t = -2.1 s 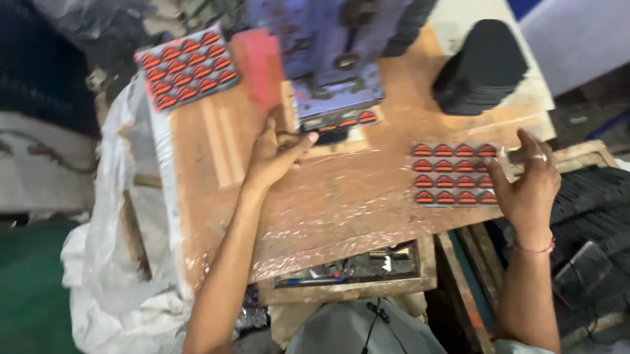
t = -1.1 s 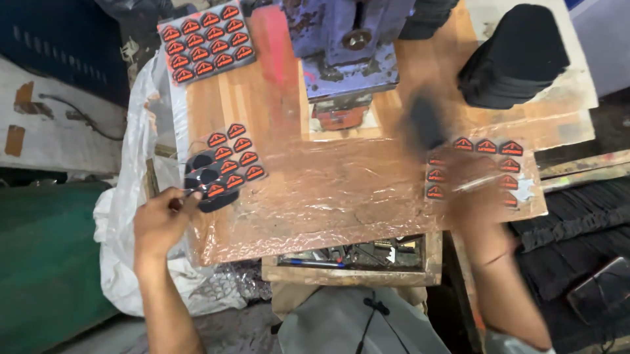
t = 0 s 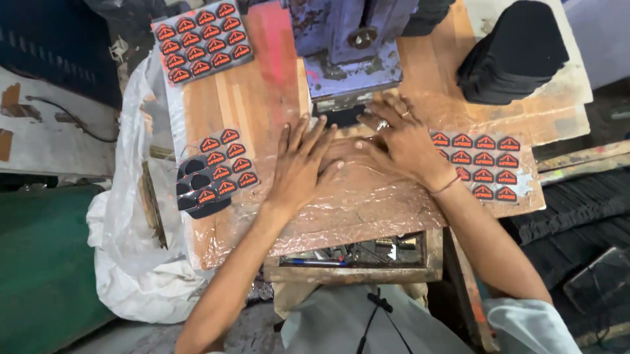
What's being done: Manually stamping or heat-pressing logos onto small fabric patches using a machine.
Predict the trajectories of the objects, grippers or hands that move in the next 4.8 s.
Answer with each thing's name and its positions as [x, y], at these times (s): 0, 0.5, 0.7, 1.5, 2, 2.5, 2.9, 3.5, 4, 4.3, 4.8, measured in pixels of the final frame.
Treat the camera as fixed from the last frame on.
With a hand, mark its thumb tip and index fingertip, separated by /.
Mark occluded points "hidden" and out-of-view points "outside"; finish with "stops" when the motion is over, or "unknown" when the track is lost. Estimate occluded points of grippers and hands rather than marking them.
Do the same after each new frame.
partly used clear sheet of orange logos: [217, 169] [217, 169] [217, 169] [217, 169] [217, 169] [194, 195] [308, 188] [316, 233] [300, 271] [421, 209] [464, 165]
nearly full clear sheet of orange logos: [476, 167] [505, 180] [529, 195] [379, 128] [380, 124] [382, 129] stops
black fabric patch: [202, 189] [202, 189] [202, 189] [202, 189] [202, 189] [177, 216] [288, 206] [302, 203] [304, 187] [282, 187] [176, 163]
black fabric patch: [344, 116] [344, 120] [342, 122] [330, 121] [331, 119] [330, 125] stops
left hand: [342, 164]/[332, 127] [343, 161]/[332, 126] [342, 163]/[332, 126] [341, 161]/[330, 127] [342, 160]/[332, 125] [191, 213]/[171, 199] [302, 216]/[279, 187] [314, 219]/[301, 167] [310, 167]/[315, 160] [276, 168]/[275, 155] [201, 152]/[170, 132]
right hand: [359, 145]/[362, 116] [513, 186]/[531, 170] [550, 202]/[562, 198] [400, 124]/[405, 115] [403, 123]/[406, 109] [434, 177]/[440, 156] [336, 223]/[334, 191] [339, 256]/[335, 246] [332, 270]/[315, 267] [430, 222]/[428, 216] [481, 172]/[487, 167]

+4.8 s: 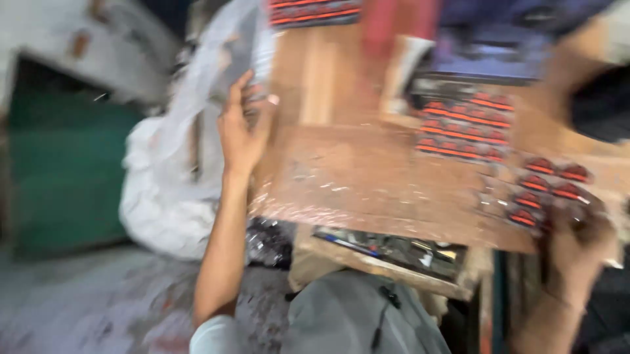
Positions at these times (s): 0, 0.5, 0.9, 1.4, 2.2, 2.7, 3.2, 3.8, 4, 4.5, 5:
partly used clear sheet of orange logos: [537, 192] [556, 199] [556, 199] [556, 199] [556, 199] [571, 203] [419, 141] [417, 127] [416, 124] [416, 125] [425, 128]
nearly full clear sheet of orange logos: [465, 126] [464, 126] [362, 160] [304, 139] [304, 139] [304, 139] [304, 139] [304, 139] [304, 139] [304, 139] [296, 176]
black fabric patch: [419, 99] [427, 102] [322, 119] [272, 103] [272, 103] [272, 103] [272, 103] [272, 103] [272, 103] [272, 103] [261, 153]
black fabric patch: hidden outside outside [436, 118] [436, 106] [437, 107] [438, 100] [435, 107] [435, 105] [433, 111] [433, 111]
left hand: [274, 100]/[249, 72] [429, 104]/[427, 72] [323, 136]/[323, 134] [370, 119]/[354, 71] [410, 146]/[414, 106] [409, 147]/[414, 111] [405, 152]/[416, 111] [397, 142]/[409, 110] [397, 142]/[413, 109] [386, 146]/[393, 120] [265, 171]/[247, 148]
right hand: [553, 204]/[561, 201] outside outside [417, 172]/[441, 130] [433, 150]/[450, 110] [574, 208]/[625, 199] [461, 155]/[459, 137] [461, 131]/[467, 100] [461, 130]/[467, 99] [461, 145]/[462, 145] [442, 219]/[461, 184]

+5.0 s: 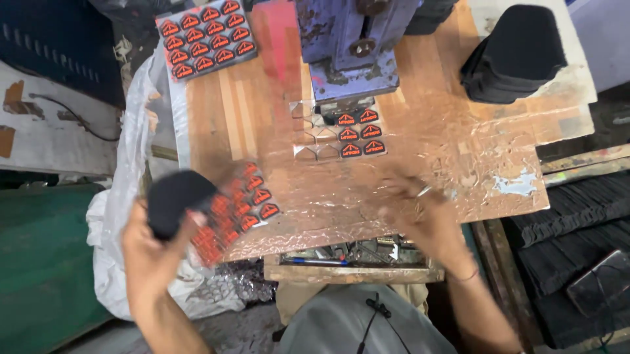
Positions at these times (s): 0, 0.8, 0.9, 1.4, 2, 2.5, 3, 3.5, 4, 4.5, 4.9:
partly used clear sheet of orange logos: [340, 131] [340, 131] [340, 131] [340, 131] [345, 130] [225, 189] [217, 187] stops
nearly full clear sheet of orange logos: [231, 211] [431, 195] [456, 176] [453, 165] [489, 162] [489, 162] [489, 162] [489, 162] [534, 189] [377, 109] [377, 106]
black fabric patch: [180, 202] [227, 183] [161, 195] hidden hidden hidden hidden hidden hidden hidden hidden
black fabric patch: [341, 115] [341, 115] [341, 115] [341, 115] [334, 104] [207, 152] stops
black fabric patch: hidden [529, 40] [529, 40] [529, 40] [530, 30] [403, 131] [343, 105] [344, 107] [344, 107] [338, 105] [334, 109]
left hand: [200, 215]/[175, 198] [233, 189]/[206, 168] [170, 198]/[145, 193] [279, 135]/[237, 95] [336, 110]/[327, 71] [214, 176]/[197, 150] [337, 140]/[325, 100] [338, 147]/[328, 111] [336, 149]/[330, 116] [327, 145]/[329, 114] [341, 149]/[331, 116]
right hand: [382, 211]/[389, 174] [453, 177]/[454, 174] [481, 157]/[483, 153] [489, 142]/[502, 130] [527, 79]/[552, 42] [435, 174]/[429, 160] [353, 151]/[359, 109] [358, 143]/[362, 111] [537, 195]/[581, 176] [403, 110]/[411, 80] [402, 103]/[410, 85]

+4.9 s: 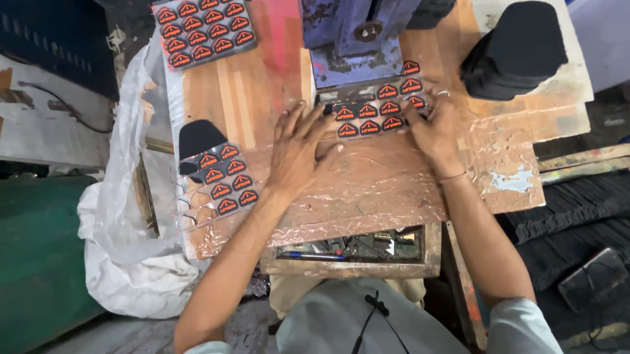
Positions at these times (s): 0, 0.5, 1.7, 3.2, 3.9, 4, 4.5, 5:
partly used clear sheet of orange logos: [217, 185] [217, 185] [319, 211] [471, 162] stops
nearly full clear sheet of orange logos: [378, 106] [379, 107] [384, 106] [384, 105] [226, 164] [225, 167] stops
black fabric patch: [203, 148] [203, 148] [316, 154] hidden hidden hidden hidden hidden
black fabric patch: [335, 109] [336, 112] [334, 115] [344, 102] [179, 154] [181, 155] [178, 161] [178, 161]
black fabric patch: hidden [530, 40] [530, 40] [530, 40] [358, 160] [356, 158] [343, 106] [345, 104]
left hand: [341, 149]/[332, 116] [341, 149]/[332, 116] [320, 159]/[306, 142] [354, 102]/[334, 68] [195, 166]/[180, 161] [202, 159]/[146, 131] [336, 143]/[325, 107] [331, 155]/[341, 134]
right hand: [403, 104]/[411, 86] [403, 103]/[410, 85] [343, 213]/[335, 195] [540, 124]/[583, 91] [377, 214]/[376, 182] [363, 222]/[371, 179] [358, 148]/[362, 103] [383, 197]/[378, 173]

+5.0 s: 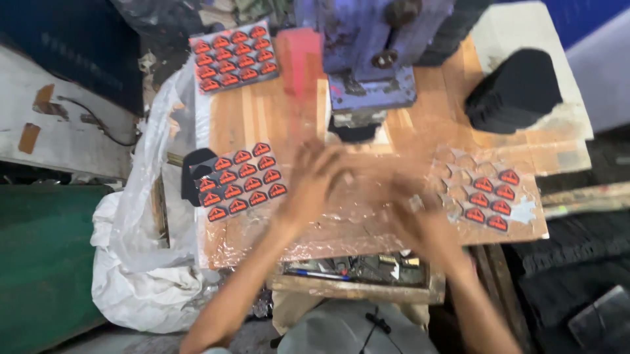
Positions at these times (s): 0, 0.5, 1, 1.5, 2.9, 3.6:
partly used clear sheet of orange logos: [475, 192] [475, 192] [474, 190] [393, 171] [352, 140] [369, 117]
nearly full clear sheet of orange logos: [238, 183] [238, 183] [238, 183] [238, 183] [238, 183] [290, 235]
black fabric patch: [200, 175] [200, 175] [200, 175] [200, 175] [200, 175] [257, 219]
left hand: [341, 177]/[352, 158] [391, 291]/[392, 273] [349, 163]/[341, 127] [348, 172]/[342, 134] [345, 170]/[337, 137] [273, 241]/[257, 206]
right hand: [389, 220]/[385, 196] [377, 303]/[377, 284] [511, 202]/[564, 193] [432, 194]/[425, 187] [378, 138]/[387, 123] [352, 240]/[369, 180]

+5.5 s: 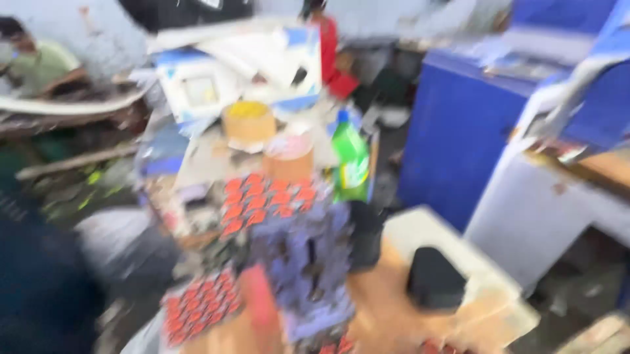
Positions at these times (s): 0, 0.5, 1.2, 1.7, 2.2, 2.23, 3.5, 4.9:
partly used clear sheet of orange logos: [333, 346] [333, 346] [333, 346] [304, 318] outside outside outside outside
nearly full clear sheet of orange logos: [443, 348] [409, 311] [409, 318] [435, 323] [435, 323] [435, 323] [447, 320] [323, 289]
black fabric patch: [300, 305] [300, 305] [300, 305] [295, 307] [221, 341] [210, 352] outside outside
black fabric patch: [436, 272] [436, 272] [436, 272] [436, 272] [416, 227] [420, 235] [303, 306] [292, 311]
left hand: [420, 92]/[349, 42] [261, 239]/[211, 221] outside/[197, 341] [301, 306]/[268, 274] outside/[206, 318] outside/[195, 327] [300, 349]/[286, 316] [294, 343]/[290, 319]
right hand: [466, 249]/[475, 240] [420, 303]/[430, 295] [429, 309]/[437, 304] [440, 283]/[449, 249] [434, 260]/[434, 251] [438, 282]/[434, 269] [457, 329]/[476, 301] [343, 278]/[341, 275]

